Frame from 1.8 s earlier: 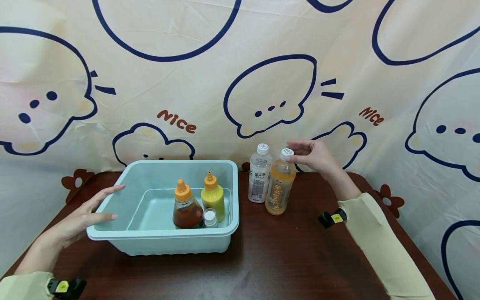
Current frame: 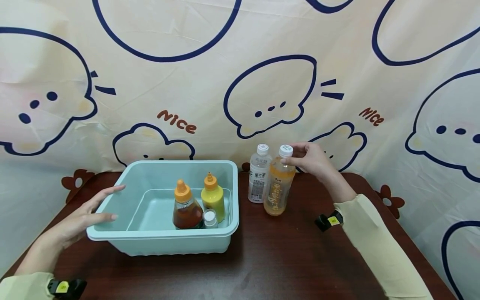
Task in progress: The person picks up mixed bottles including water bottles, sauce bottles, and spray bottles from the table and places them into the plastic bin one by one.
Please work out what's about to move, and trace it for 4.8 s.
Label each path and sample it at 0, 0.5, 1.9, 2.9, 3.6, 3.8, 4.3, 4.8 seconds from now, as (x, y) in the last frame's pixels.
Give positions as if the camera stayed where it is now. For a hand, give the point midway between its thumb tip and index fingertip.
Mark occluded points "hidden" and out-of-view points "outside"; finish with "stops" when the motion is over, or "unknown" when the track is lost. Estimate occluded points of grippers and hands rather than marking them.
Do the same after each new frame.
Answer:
orange-labeled drink bottle with white cap: (279, 184) (277, 183) (268, 167) (248, 161) (228, 167) (223, 169) (203, 176) (186, 182)
right hand: (278, 154) (275, 148) (268, 124) (248, 112) (226, 114) (221, 115) (197, 120) (180, 125)

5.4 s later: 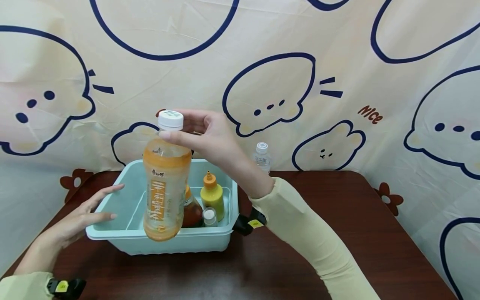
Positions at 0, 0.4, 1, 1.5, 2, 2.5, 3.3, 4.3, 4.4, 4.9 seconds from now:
orange-labeled drink bottle with white cap: (166, 183) (159, 180) (152, 179) (151, 183) (151, 190) (149, 198) (147, 208) (148, 215) stops
right hand: (162, 124) (156, 124) (144, 128) (140, 135) (139, 147) (133, 163) (128, 182) (127, 196) (127, 196) (125, 189)

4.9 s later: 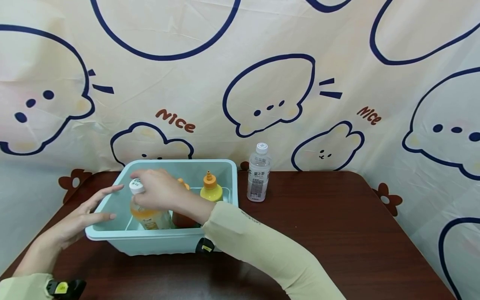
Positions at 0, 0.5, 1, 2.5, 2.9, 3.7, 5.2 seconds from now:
right hand: (126, 189) (125, 183) (121, 177) (175, 156) (193, 152) (220, 147) (253, 136)

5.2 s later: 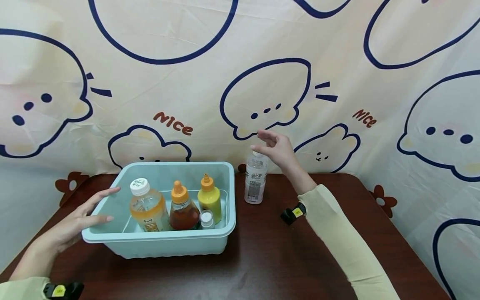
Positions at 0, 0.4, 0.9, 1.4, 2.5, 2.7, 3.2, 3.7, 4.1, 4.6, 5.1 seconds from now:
clear bottle with white label: (256, 176) (256, 176) (255, 176) (255, 176) (256, 172) (257, 170) (255, 163) (252, 156) (252, 152) (254, 148) (255, 141)
right hand: (250, 138) (253, 142) (252, 145) (250, 149) (251, 146) (251, 143) (250, 136) (247, 128) (249, 121) (252, 114) (252, 107)

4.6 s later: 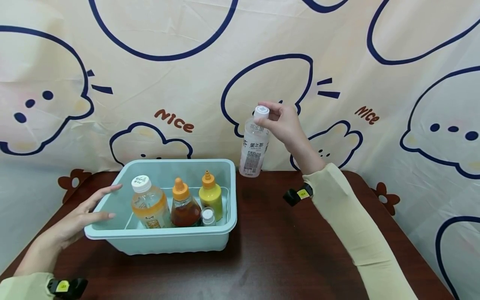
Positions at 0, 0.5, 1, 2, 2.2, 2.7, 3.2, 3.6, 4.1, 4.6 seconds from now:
clear bottle with white label: (254, 144) (255, 138) (248, 134) (221, 134) (216, 135) (205, 139) (196, 145) (192, 152) (186, 162) (185, 167)
right hand: (253, 111) (254, 104) (247, 99) (219, 99) (213, 100) (202, 105) (192, 112) (186, 120) (179, 131) (175, 138)

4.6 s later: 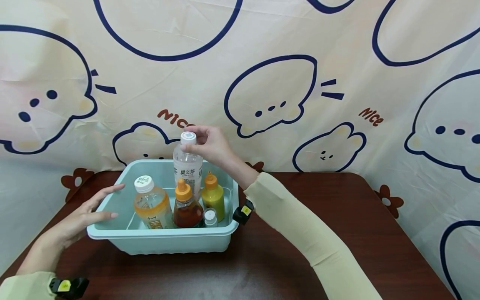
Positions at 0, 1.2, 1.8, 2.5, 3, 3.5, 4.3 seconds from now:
clear bottle with white label: (187, 167) (186, 176) stops
right hand: (178, 139) (173, 154) (171, 160) (171, 166) (172, 167) (172, 165) (179, 159)

